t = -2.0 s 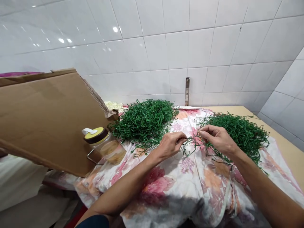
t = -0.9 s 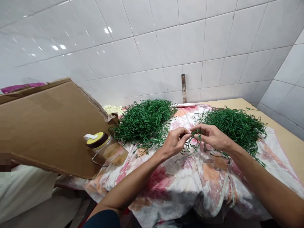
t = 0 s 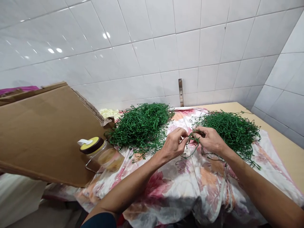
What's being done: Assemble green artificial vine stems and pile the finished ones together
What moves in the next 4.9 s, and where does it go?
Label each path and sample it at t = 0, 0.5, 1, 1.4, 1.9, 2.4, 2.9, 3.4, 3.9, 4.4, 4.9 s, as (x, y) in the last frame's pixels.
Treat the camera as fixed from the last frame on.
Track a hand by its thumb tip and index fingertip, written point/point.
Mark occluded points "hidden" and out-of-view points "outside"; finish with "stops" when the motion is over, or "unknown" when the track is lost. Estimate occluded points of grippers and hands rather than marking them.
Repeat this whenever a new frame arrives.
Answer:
small bunch of green artificial vine stems: (191, 143) (181, 146) (178, 151) (177, 149) (178, 147) (172, 146) (173, 148) (173, 149) (175, 150) (178, 151) (178, 151)
left hand: (188, 138)/(188, 140) (183, 137)/(185, 137) (186, 139)/(182, 140) (184, 137)/(180, 138) (183, 136)/(180, 136) (181, 132)/(178, 137) (182, 133)/(178, 138) (183, 134)/(180, 138) (184, 135)/(181, 140) (186, 138)/(183, 142) (185, 139)/(183, 142)
right hand: (194, 134)/(194, 138) (192, 136)/(192, 138) (191, 133)/(191, 136) (190, 132)/(191, 140) (185, 139)/(185, 143) (196, 134)/(194, 128) (184, 137)/(185, 137) (186, 134)/(184, 134) (186, 137)/(186, 137) (184, 141)/(190, 147) (185, 141)/(191, 148)

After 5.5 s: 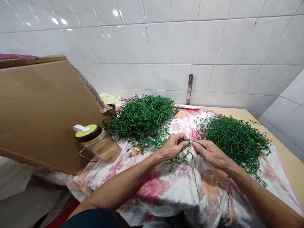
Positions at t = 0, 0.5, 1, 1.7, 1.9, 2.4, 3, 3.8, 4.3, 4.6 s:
small bunch of green artificial vine stems: (181, 156) (176, 148) (177, 149) (181, 152) (181, 153) (182, 153) (185, 154) (186, 155) (188, 157) (188, 156)
left hand: (191, 144)/(187, 146) (187, 134)/(181, 138) (188, 136)/(184, 138) (192, 143)/(187, 142) (192, 143)/(188, 144) (193, 145)/(188, 147) (193, 143)/(188, 144) (192, 145)/(189, 146) (194, 145)/(191, 148) (196, 144)/(191, 149)
right hand: (193, 144)/(198, 155) (227, 121)/(229, 128) (229, 118)/(234, 109) (192, 146)/(194, 150) (195, 144)/(196, 148) (195, 144)/(196, 148) (192, 148)/(197, 154) (195, 147)/(196, 150) (189, 151)/(193, 151) (193, 150)/(195, 152)

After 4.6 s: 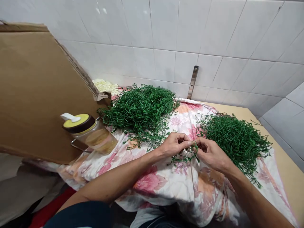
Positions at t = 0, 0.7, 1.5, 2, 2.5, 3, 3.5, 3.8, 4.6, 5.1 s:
small bunch of green artificial vine stems: (187, 154) (189, 152) (187, 151) (179, 143) (182, 148) (183, 152) (183, 152) (185, 155) stops
left hand: (197, 143)/(190, 147) (189, 144)/(187, 148) (192, 144)/(189, 146) (188, 131)/(183, 135) (191, 140)/(188, 140) (193, 143)/(188, 143) (195, 144)/(190, 143) (196, 144)/(189, 144) (188, 141)/(188, 143) (189, 142)/(190, 144)
right hand: (192, 149)/(194, 150) (195, 149)/(198, 152) (194, 148)/(197, 153) (203, 146)/(204, 147) (205, 136)/(204, 138) (192, 145)/(195, 150) (196, 143)/(197, 148) (197, 141)/(200, 148) (192, 142)/(192, 148) (188, 145)/(194, 149)

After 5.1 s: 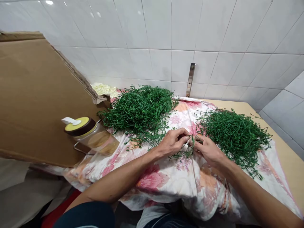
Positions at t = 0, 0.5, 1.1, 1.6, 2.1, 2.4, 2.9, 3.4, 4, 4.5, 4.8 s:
small bunch of green artificial vine stems: (186, 149) (188, 149) (185, 149) (183, 147) (171, 136) (178, 141) (180, 141) (182, 142) (187, 143) (189, 144) (191, 146)
left hand: (188, 138)/(190, 140) (191, 140)/(193, 142) (187, 138)/(186, 141) (188, 134)/(186, 136) (179, 123)/(176, 124) (183, 126)/(179, 127) (185, 132)/(183, 127) (186, 136)/(186, 131) (188, 138)/(188, 138) (188, 140)/(189, 141) (188, 143)/(191, 140)
right hand: (188, 142)/(194, 145) (188, 142)/(193, 144) (193, 143)/(195, 148) (192, 142)/(197, 149) (193, 138)/(192, 144) (207, 129)/(206, 130) (226, 112)/(227, 107) (189, 134)/(188, 135) (193, 137)/(195, 140) stops

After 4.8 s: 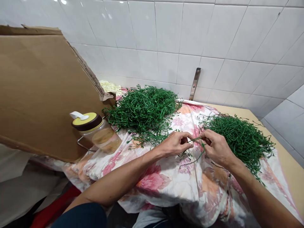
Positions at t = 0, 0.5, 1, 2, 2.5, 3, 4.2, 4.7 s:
small bunch of green artificial vine stems: (195, 149) (192, 148) (191, 145) (193, 145) (191, 143) (195, 145) (193, 147) (195, 146)
left hand: (193, 146)/(195, 142) (194, 144)/(192, 145) (196, 142)/(193, 141) (194, 142)/(193, 143) (197, 140)/(193, 141) (193, 139)/(191, 141) (192, 142)/(195, 143) (192, 141)/(194, 143)
right hand: (199, 139)/(198, 141) (197, 140)/(199, 144) (198, 141)/(199, 145) (195, 143)/(196, 149) (195, 145)/(201, 153) (194, 144)/(199, 150) (196, 139)/(196, 150) (195, 141)/(196, 150)

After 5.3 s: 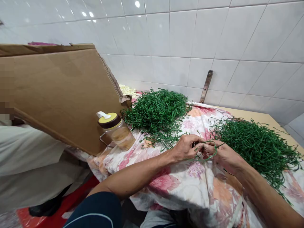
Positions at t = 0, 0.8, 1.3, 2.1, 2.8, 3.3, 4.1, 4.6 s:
small bunch of green artificial vine stems: (206, 151) (206, 152) (207, 148) (205, 150) (189, 133) (189, 137) (196, 139) (194, 141)
left hand: (203, 146)/(206, 145) (203, 148)/(210, 143) (203, 142)/(204, 144) (205, 144)/(204, 146) (197, 127)/(192, 131) (200, 132)/(195, 133) (205, 136)/(201, 138) (204, 135)/(199, 139)
right hand: (204, 147)/(201, 149) (204, 147)/(203, 148) (203, 148)/(203, 149) (205, 147)/(206, 153) (206, 144)/(204, 148) (253, 120)/(263, 110) (205, 138)/(203, 143) (201, 136)/(202, 140)

